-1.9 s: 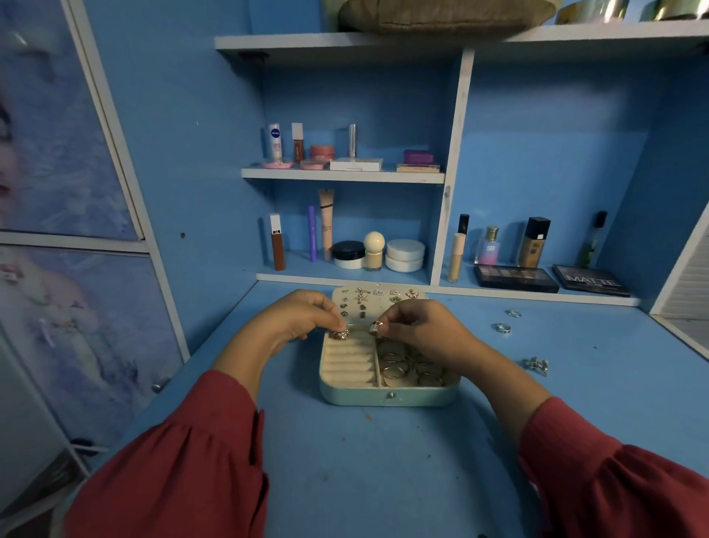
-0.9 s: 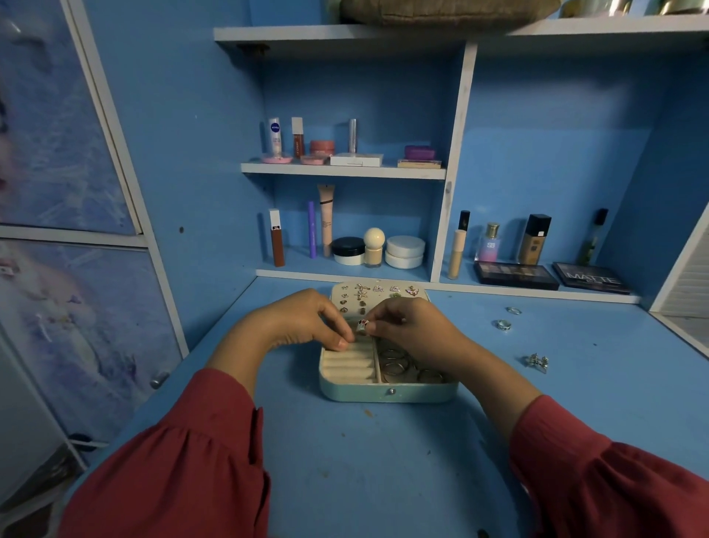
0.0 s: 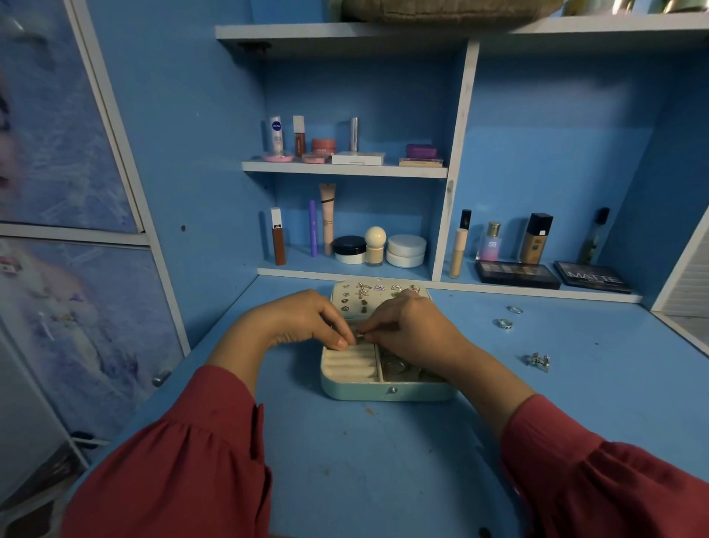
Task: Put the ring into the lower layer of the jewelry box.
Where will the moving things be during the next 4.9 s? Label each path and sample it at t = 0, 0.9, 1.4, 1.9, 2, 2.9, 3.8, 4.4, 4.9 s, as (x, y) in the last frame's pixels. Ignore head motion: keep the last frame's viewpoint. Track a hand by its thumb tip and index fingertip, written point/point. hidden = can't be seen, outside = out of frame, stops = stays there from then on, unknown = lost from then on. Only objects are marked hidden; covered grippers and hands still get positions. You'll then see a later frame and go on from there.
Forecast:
silver ring with black stone: hidden (447, 328) (447, 328) (419, 321) (413, 319) (358, 305) (338, 335) stops
silver band ring: (504, 324) (506, 324) (507, 324) (506, 322) hidden hidden (376, 332) stops
left hand: (348, 347)/(358, 339) (348, 328)/(350, 322) (432, 307)/(432, 304) (445, 312)/(436, 304) (442, 313)/(437, 305) (354, 298)/(362, 305) (343, 339)/(346, 332) (342, 343)/(342, 339) (341, 346)/(357, 347)
right hand: (362, 335)/(351, 328) (422, 304)/(413, 302) (500, 330)/(506, 328) (503, 326)/(503, 325) (502, 326)/(502, 326) (407, 303)/(406, 306) (375, 321)/(376, 327) stops

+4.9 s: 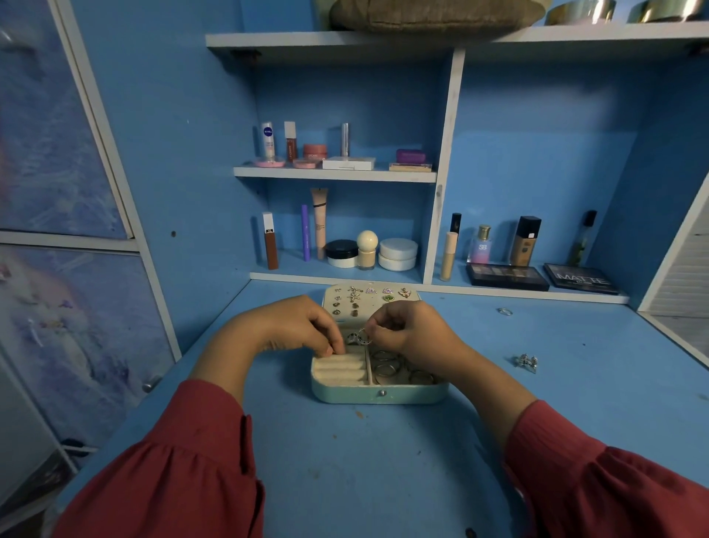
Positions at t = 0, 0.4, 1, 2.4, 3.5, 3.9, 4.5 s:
silver band ring: (364, 336) (365, 336) (366, 338) (358, 353) (350, 356) hidden hidden
left hand: (332, 350)/(347, 350) (332, 350)/(348, 353) (331, 357)/(344, 346) (345, 357)/(354, 352) (343, 357)/(349, 351) (353, 355)/(350, 349) (354, 356)/(354, 351)
right hand: (365, 326)/(365, 332) (364, 326)/(365, 331) (366, 330)/(365, 333) (357, 343)/(359, 348) (351, 350)/(349, 343) (360, 338)/(348, 341) (358, 344)/(357, 343)

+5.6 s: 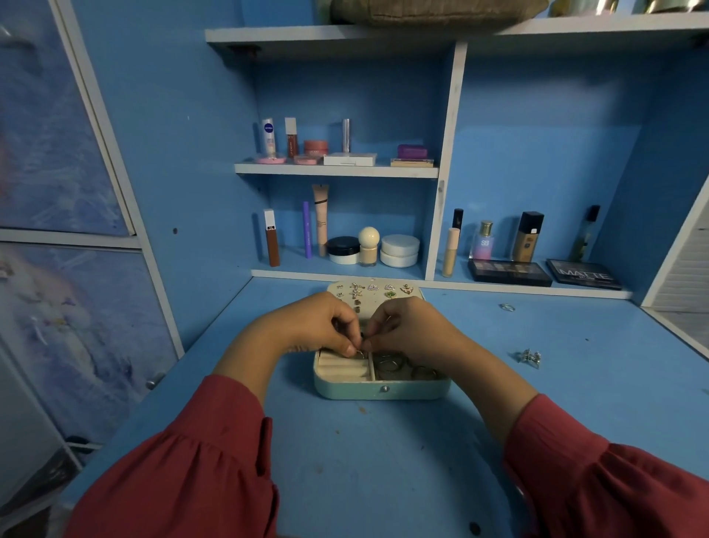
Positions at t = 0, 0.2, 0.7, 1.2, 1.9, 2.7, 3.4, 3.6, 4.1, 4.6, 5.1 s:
chunky silver cluster ring: (528, 357) (528, 357) (528, 357) (533, 358) (539, 359) (478, 313) (335, 338) (330, 348) (330, 357) (334, 359) (337, 363)
thin silver ring: (506, 307) (506, 307) (506, 307) hidden hidden (511, 311) (378, 320) (358, 341) (354, 350) (354, 356) (353, 369)
left hand: (353, 353)/(361, 347) (353, 346)/(361, 339) (354, 351)/(362, 348) (389, 314)/(393, 312) (535, 347)/(525, 336) (476, 318)/(477, 309) (335, 336)/(347, 329) (328, 345)/(341, 339) (331, 353)/(341, 345) (332, 360)/(340, 352) (333, 364)/(339, 354)
right hand: (360, 347)/(367, 336) (360, 344)/(367, 336) (356, 335)/(366, 330) (436, 283)/(434, 288) (505, 306)/(503, 308) (522, 309)/(518, 315) (379, 316)/(379, 314) (358, 334)/(358, 336) (349, 348)/(350, 348) (349, 350)/(356, 350) (349, 365)/(353, 364)

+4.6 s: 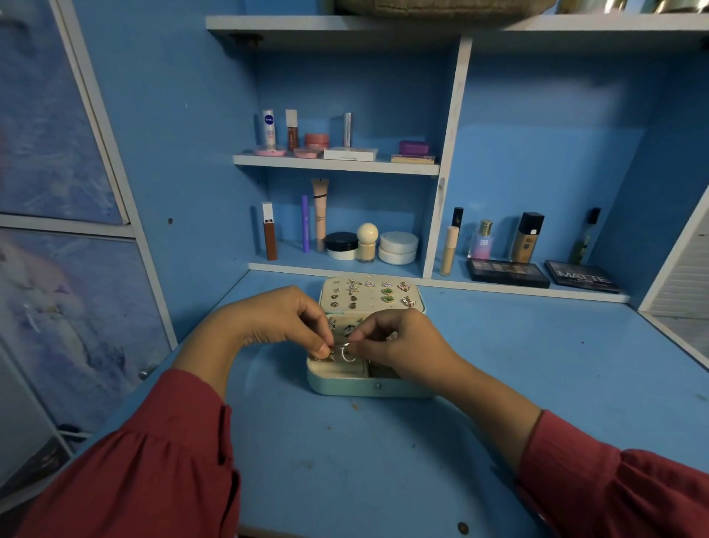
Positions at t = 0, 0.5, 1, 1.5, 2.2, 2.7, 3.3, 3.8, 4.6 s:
mint green jewelry box: (371, 357) (371, 357) (371, 357) (371, 357) (371, 357) (371, 357) (371, 357) (377, 345) (425, 344)
chunky silver cluster ring: (328, 355) (331, 358) (330, 358) (331, 358) hidden hidden (374, 347) stops
thin silver ring: (348, 352) (347, 365) (346, 371) (347, 370) hidden hidden (400, 363) stops
left hand: (326, 355)/(334, 348) (326, 359)/(333, 350) (328, 359)/(332, 351) (327, 361)/(335, 351) (342, 384)/(351, 374) (341, 385)/(351, 374) (341, 311)/(344, 307) (320, 303)/(315, 325) (370, 290)/(360, 308)
right hand: (343, 346)/(350, 346) (342, 361)/(346, 360) (341, 369)/(341, 361) (343, 365)/(347, 362) (347, 363)/(350, 361) (348, 360)/(351, 365) (372, 312)/(378, 310) (435, 320)/(430, 332) (470, 304)/(473, 320)

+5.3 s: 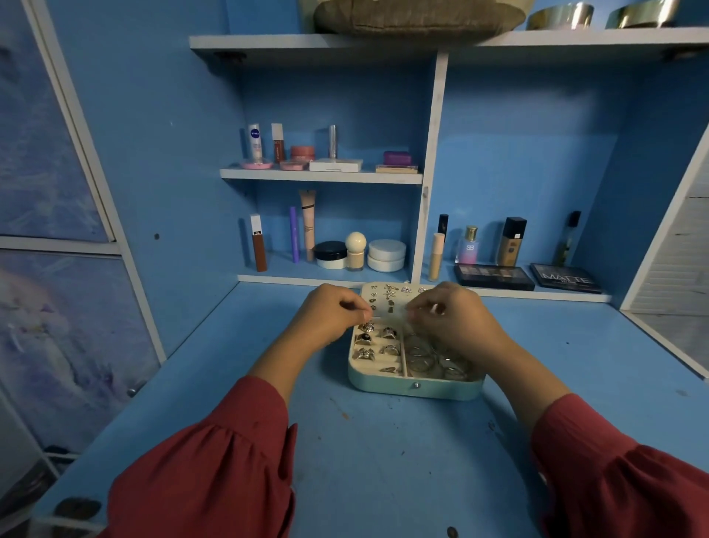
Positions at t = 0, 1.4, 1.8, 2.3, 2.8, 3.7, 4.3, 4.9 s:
left hand: (370, 315)/(373, 311) (373, 338)/(371, 330) (371, 352)/(367, 338) (351, 302)/(352, 303) (350, 304)/(358, 307) (347, 307)/(356, 308) (350, 305)/(356, 306) (355, 303)/(359, 304)
right hand: (411, 311)/(404, 308) (379, 343)/(387, 341) (380, 354)/(384, 341) (416, 300)/(419, 296) (464, 305)/(457, 306) (388, 365)/(385, 362) (384, 363)/(384, 358) (473, 309)/(459, 306)

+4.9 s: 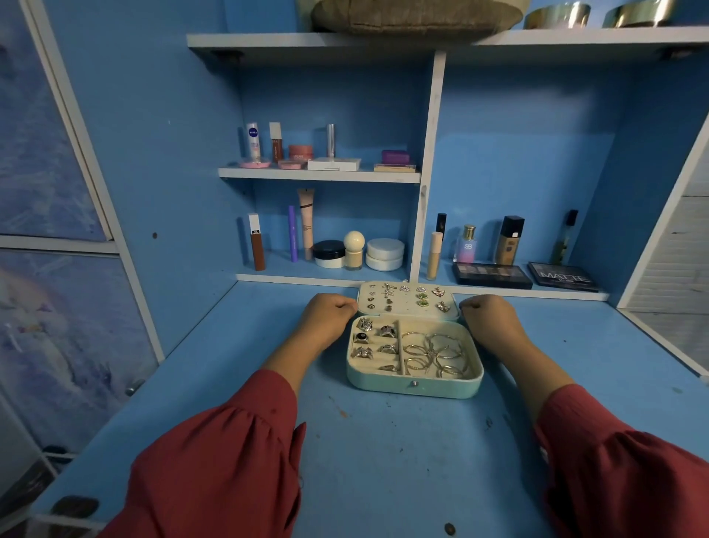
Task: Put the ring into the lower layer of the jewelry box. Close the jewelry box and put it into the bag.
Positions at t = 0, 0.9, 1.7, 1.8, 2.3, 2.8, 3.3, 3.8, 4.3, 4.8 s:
left hand: (353, 302)/(358, 303) (364, 266)/(359, 280) (356, 288)/(361, 288) (354, 286)/(362, 290) (359, 317)/(365, 304) (360, 324)/(362, 302) (362, 310)/(360, 295) (355, 288)/(355, 275) stops
right hand: (470, 307)/(457, 304) (471, 309)/(455, 298) (463, 303)/(458, 304) (464, 309)/(461, 309) (468, 328)/(460, 320) (463, 335)/(464, 322) (461, 307)/(452, 319) (464, 296)/(460, 294) (464, 295)/(462, 284) (464, 295)/(461, 285)

